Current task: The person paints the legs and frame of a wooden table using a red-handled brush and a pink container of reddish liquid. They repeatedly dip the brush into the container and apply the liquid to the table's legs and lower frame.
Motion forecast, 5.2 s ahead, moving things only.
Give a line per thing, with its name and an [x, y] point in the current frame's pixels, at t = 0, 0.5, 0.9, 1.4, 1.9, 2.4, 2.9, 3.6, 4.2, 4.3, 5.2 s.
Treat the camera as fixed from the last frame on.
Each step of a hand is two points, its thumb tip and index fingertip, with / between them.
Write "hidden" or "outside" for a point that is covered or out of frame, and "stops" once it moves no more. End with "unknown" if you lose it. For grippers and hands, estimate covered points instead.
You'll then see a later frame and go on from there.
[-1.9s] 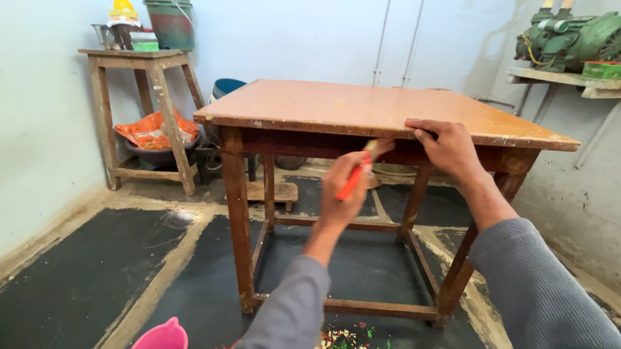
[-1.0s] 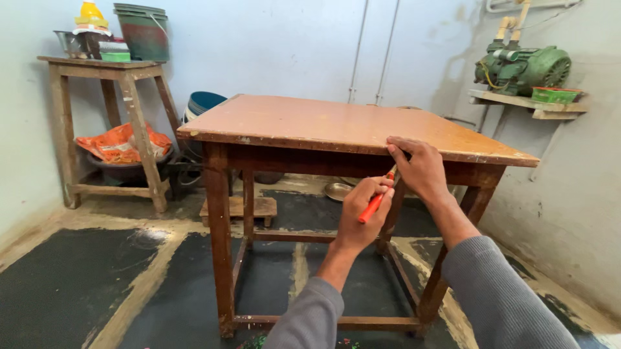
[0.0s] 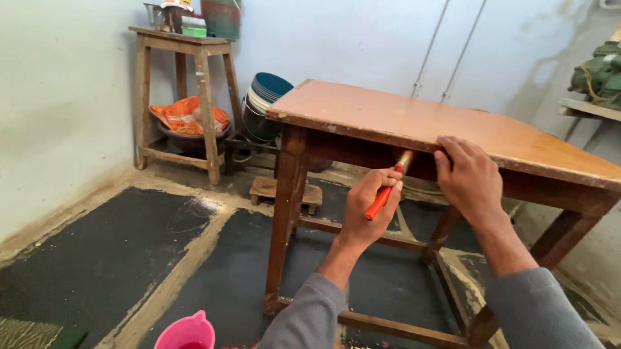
red-handled paintbrush: [393, 179] [279, 162] [367, 174] [285, 161] [326, 163] [343, 164] [337, 168] [389, 178] [371, 171] [403, 180] [520, 235]
left hand: [398, 184]/[391, 183] [287, 170]/[285, 169] [367, 182]/[365, 181] [293, 171]/[290, 165] [331, 166]/[328, 163] [351, 168]/[349, 162] [339, 172]/[335, 166] [390, 184]/[382, 184] [378, 176]/[372, 177] [413, 181]/[405, 179] [480, 197]/[477, 180]
right hand: [438, 152]/[441, 140] [442, 155]/[448, 140] [438, 156]/[444, 139] [439, 156]/[446, 139] [441, 159]/[447, 140] [438, 158]/[445, 138] [448, 157]/[448, 139] [449, 162]/[448, 140] [454, 166]/[446, 140] [452, 169]/[443, 138] [515, 234]/[521, 226]

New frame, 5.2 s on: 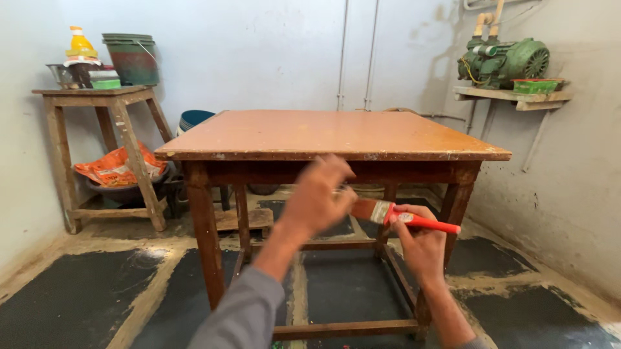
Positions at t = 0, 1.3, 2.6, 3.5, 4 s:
red-handled paintbrush: [398, 216] [351, 192] [414, 194] [480, 187] [433, 186]
left hand: [351, 192]/[349, 178] [309, 171]/[315, 143] stops
right hand: [393, 217]/[398, 208] [352, 193]/[354, 185] [404, 192]/[409, 185] [470, 181]/[478, 172] [426, 186]/[428, 181]

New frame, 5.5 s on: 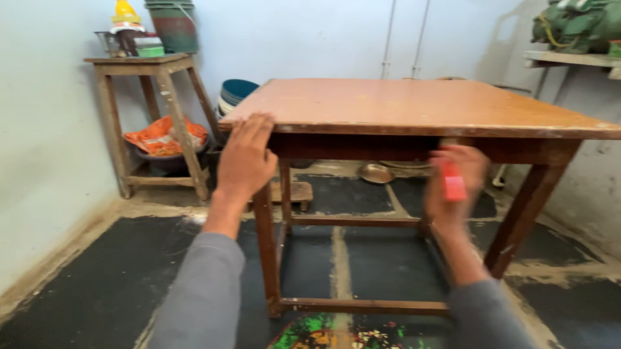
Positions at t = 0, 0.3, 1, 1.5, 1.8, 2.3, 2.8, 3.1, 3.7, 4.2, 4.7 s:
red-handled paintbrush: [449, 165] [291, 160] [435, 164] [275, 171] [296, 168] [528, 178] [449, 167] [588, 173] [534, 169] [525, 175] [344, 175]
left hand: [267, 150]/[271, 115] [233, 143]/[254, 119] [220, 147]/[229, 115] [220, 149]/[230, 118] [223, 149]/[232, 117] [297, 152]/[296, 119] [401, 147]/[409, 120] [406, 150]/[415, 118] [418, 150]/[431, 120] [411, 150]/[427, 118] [291, 162]/[295, 121]
right hand: [437, 160]/[440, 158] [284, 163]/[283, 154] [430, 160]/[435, 155] [270, 175]/[262, 160] [288, 171]/[289, 164] [524, 173]/[530, 172] [444, 167]/[447, 161] [589, 169]/[596, 167] [530, 170]/[535, 162] [518, 179]/[520, 173] [334, 179]/[338, 168]

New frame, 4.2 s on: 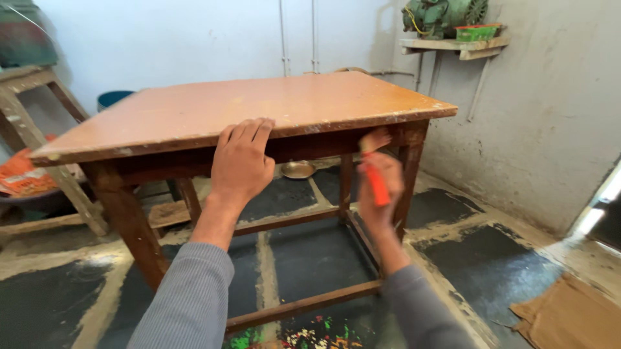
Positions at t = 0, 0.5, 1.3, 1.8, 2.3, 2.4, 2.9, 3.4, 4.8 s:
red-handled paintbrush: [372, 163] [193, 195] [78, 289] outside outside outside outside outside [211, 273]
left hand: [264, 154]/[270, 120] [126, 190]/[116, 143] [33, 333]/[4, 306] outside outside outside outside outside [211, 286]/[209, 282]
right hand: [368, 166]/[367, 161] [184, 200]/[183, 188] [74, 299]/[78, 284] outside/[105, 344] outside outside outside outside [224, 285]/[219, 273]

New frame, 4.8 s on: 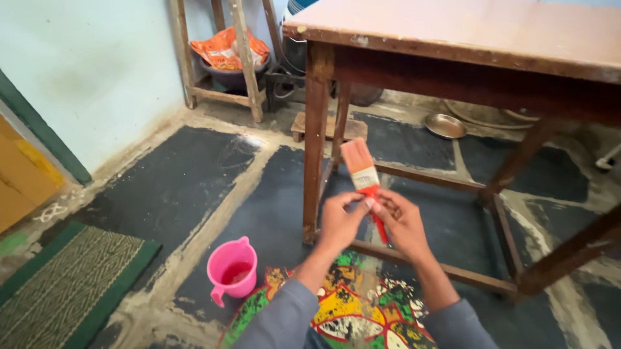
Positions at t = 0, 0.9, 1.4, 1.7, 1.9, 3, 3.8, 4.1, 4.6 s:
red-handled paintbrush: [369, 189] [353, 128] [356, 112] [362, 116] [386, 124] [343, 122] [368, 109] [364, 108] [422, 138]
left hand: [368, 200]/[365, 197] [327, 116]/[316, 99] stops
right hand: [376, 206]/[373, 193] [355, 133]/[350, 128] [357, 126]/[351, 125] [359, 128]/[358, 124] [382, 134]/[383, 129] [340, 131]/[339, 125] [363, 118]/[366, 112] [360, 117]/[363, 111] [418, 142]/[416, 135]

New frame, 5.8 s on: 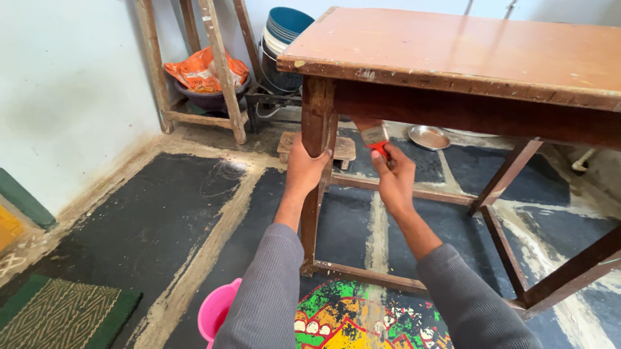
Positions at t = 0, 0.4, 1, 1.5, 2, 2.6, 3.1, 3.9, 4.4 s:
red-handled paintbrush: [378, 143] [376, 143] [381, 156] [383, 162] [362, 157] [360, 150] [358, 148] [375, 157] [363, 153]
right hand: [372, 157]/[374, 152] [372, 156]/[374, 149] [377, 162]/[378, 155] [379, 172]/[381, 163] [362, 165]/[360, 160] [361, 155]/[355, 156] [359, 157]/[361, 149] [373, 166]/[373, 156] [365, 162]/[365, 151]

